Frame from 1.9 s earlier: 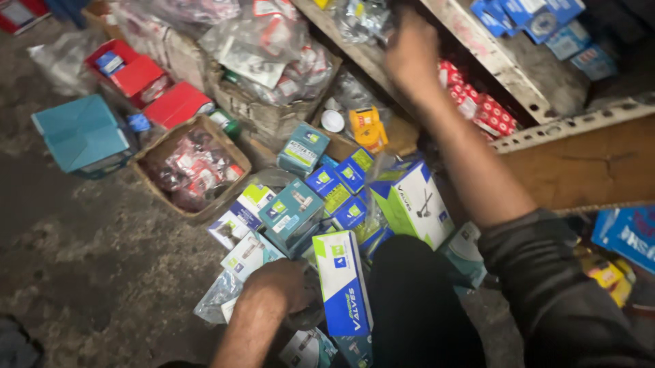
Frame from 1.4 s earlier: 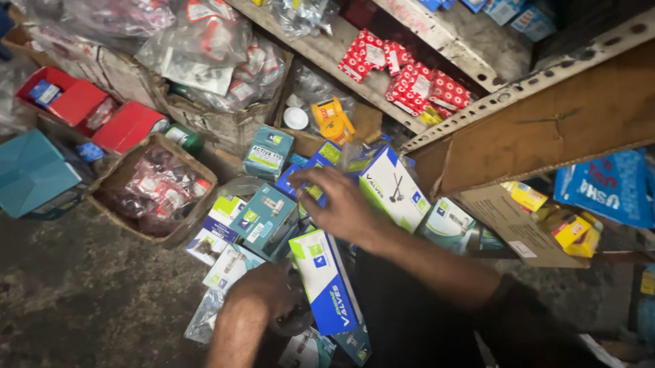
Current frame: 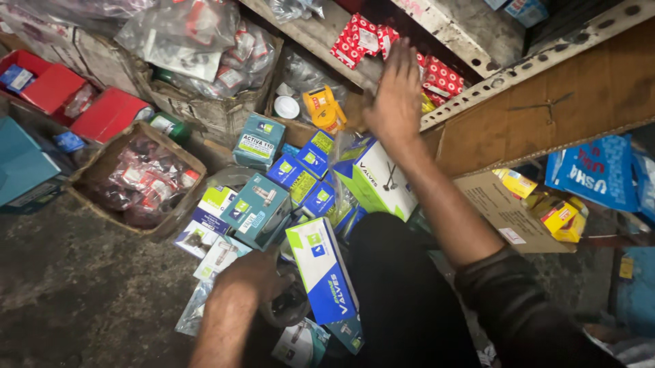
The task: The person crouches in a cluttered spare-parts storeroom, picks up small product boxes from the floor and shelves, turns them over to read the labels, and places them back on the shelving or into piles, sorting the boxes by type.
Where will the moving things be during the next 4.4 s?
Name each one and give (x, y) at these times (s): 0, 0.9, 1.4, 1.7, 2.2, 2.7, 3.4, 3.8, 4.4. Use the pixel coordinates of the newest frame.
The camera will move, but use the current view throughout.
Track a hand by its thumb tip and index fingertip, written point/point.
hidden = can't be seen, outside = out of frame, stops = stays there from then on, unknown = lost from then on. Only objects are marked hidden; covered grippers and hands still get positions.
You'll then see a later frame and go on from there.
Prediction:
small white and blue box with red logo: hidden hidden hidden hidden hidden hidden (266, 173) (258, 177) (231, 189)
left hand: (288, 281)/(275, 252) (290, 279)/(280, 251) (303, 271)/(296, 256) (304, 265)/(297, 249) (306, 256)/(296, 239) (302, 249)/(291, 230) (270, 182)/(246, 162) (270, 186)/(248, 167) (217, 157)/(205, 150)
right hand: (370, 93)/(401, 41) (379, 44)/(398, 34) (375, 55)/(380, 12) (369, 62)/(378, 14) (369, 54)/(375, 49) (344, 87)/(355, 52) (272, 212)/(265, 195) (260, 219)/(252, 198) (212, 219)/(218, 201)

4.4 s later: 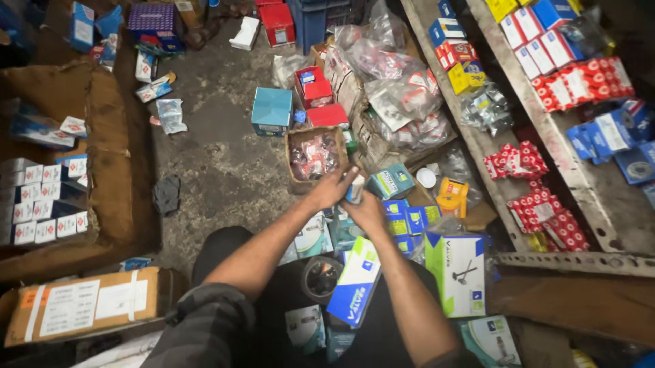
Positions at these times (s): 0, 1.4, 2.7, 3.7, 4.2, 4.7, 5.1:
small white and blue box with red logo: (355, 189) (359, 200) hidden hidden hidden (412, 247) (408, 238)
right hand: (332, 196)/(342, 191) (343, 210)/(350, 206) (294, 191)/(295, 194) (298, 197)/(299, 193) (299, 195)/(300, 187) (342, 218)/(358, 203) (388, 238)/(406, 238)

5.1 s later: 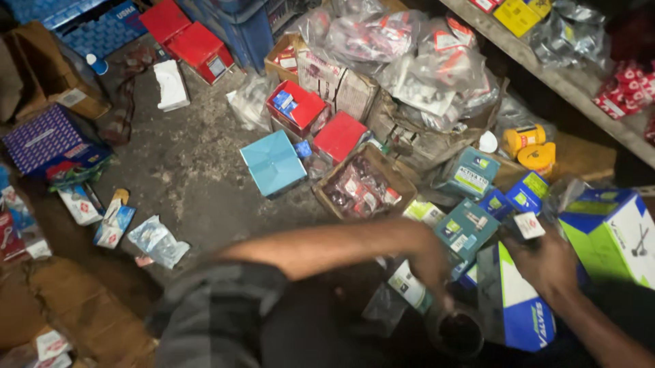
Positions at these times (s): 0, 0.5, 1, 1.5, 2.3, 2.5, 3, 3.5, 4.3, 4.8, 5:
small white and blue box with red logo: (526, 226) (536, 221) (546, 219) (559, 218) (559, 218) (562, 217) (563, 217) (549, 221) (543, 222) (536, 220) (526, 219)
left hand: (444, 291)/(448, 291) (347, 201)/(314, 173) (352, 198)/(312, 163) (345, 197)/(296, 171) (345, 198)/(299, 174) (344, 198)/(299, 175) (345, 200)/(310, 178) (366, 145)/(336, 127) (362, 147)/(323, 114) (358, 153)/(352, 109) (359, 150)/(359, 117)
right hand: (503, 238)/(518, 225) (510, 231)/(515, 221) (521, 227)/(527, 223) (533, 230)/(539, 224) (533, 230)/(535, 225) (536, 228)/(538, 225) (535, 227)/(540, 226) (522, 231)/(528, 225) (518, 233)/(524, 226) (509, 230)/(516, 225) (500, 232)/(506, 225)

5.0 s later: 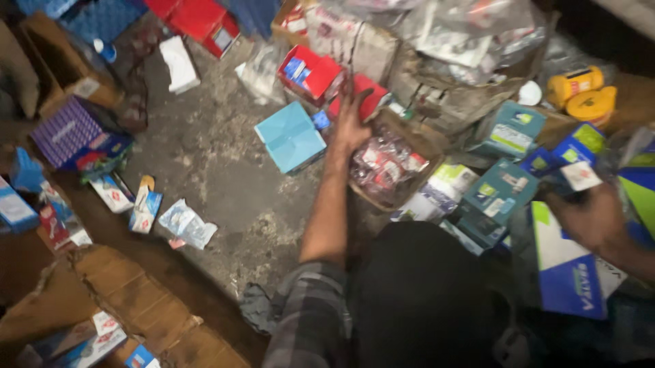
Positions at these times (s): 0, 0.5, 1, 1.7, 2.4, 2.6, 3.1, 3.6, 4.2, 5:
small white and blue box with red logo: (575, 178) (555, 179) (543, 171) (624, 209) (574, 248) (562, 246) (562, 238) (586, 244) (593, 266) (618, 196)
large teal box: (291, 137) (291, 137) (291, 137) (291, 137) (288, 127) (290, 122) (399, 159) (451, 169) (445, 169) (453, 160)
left hand: (380, 115)/(379, 78) (384, 141)/(378, 130) (533, 273)/(500, 252) (448, 192)/(419, 179) (323, 125)/(260, 112) (313, 81)/(264, 67) (341, 163)/(330, 160) (437, 186)/(400, 156) (413, 198)/(414, 120) (576, 198)/(552, 146)
right hand: (544, 195)/(551, 186) (545, 195)/(547, 161) (543, 190)/(541, 155) (602, 227)/(600, 191) (562, 253)/(555, 218) (560, 255)/(548, 219) (557, 252)/(550, 217) (578, 257)/(573, 220) (582, 281)/(581, 243) (618, 200)/(634, 165)

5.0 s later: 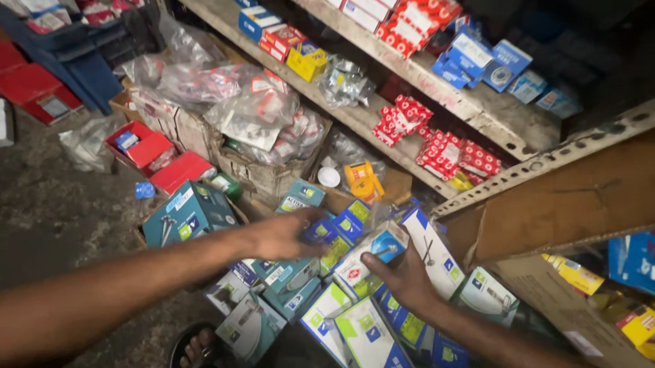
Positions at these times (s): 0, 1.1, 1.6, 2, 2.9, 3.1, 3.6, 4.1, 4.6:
small white and blue box with red logo: (370, 257) (381, 258) (375, 262) (373, 260) (373, 251) (389, 227) (387, 236) (388, 237) (386, 241)
left hand: (323, 255)/(318, 213) (367, 283)/(380, 242) (358, 285)/(375, 256) (357, 283)/(372, 256) (361, 257)/(368, 234) (377, 184)/(370, 172) (400, 157)/(372, 85) (404, 149)/(381, 88) (396, 147)/(383, 89)
right hand: (368, 259)/(379, 230) (392, 274)/(396, 242) (388, 277)/(390, 248) (391, 275)/(393, 245) (380, 269)/(385, 239) (387, 248)/(400, 226) (386, 251)/(398, 229) (386, 253)/(398, 230) (386, 257)/(398, 233)

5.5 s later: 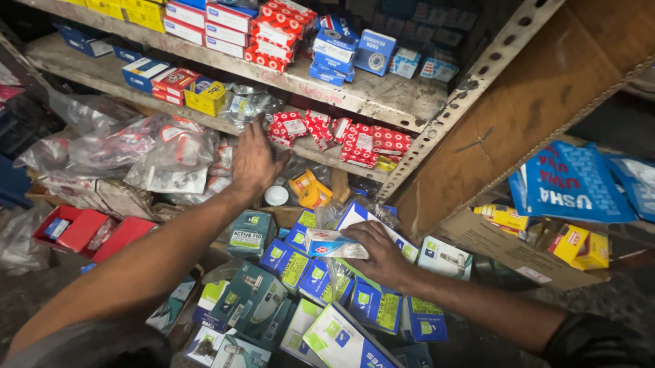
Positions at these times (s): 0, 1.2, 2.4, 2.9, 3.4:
pack of red boxes with white dots: (295, 128) (288, 126) (286, 125) (310, 115) (299, 114)
left hand: (295, 152)/(259, 106) (340, 140)/(367, 110) (340, 134)/(354, 121) (310, 127)/(331, 110) (308, 128)/(314, 92)

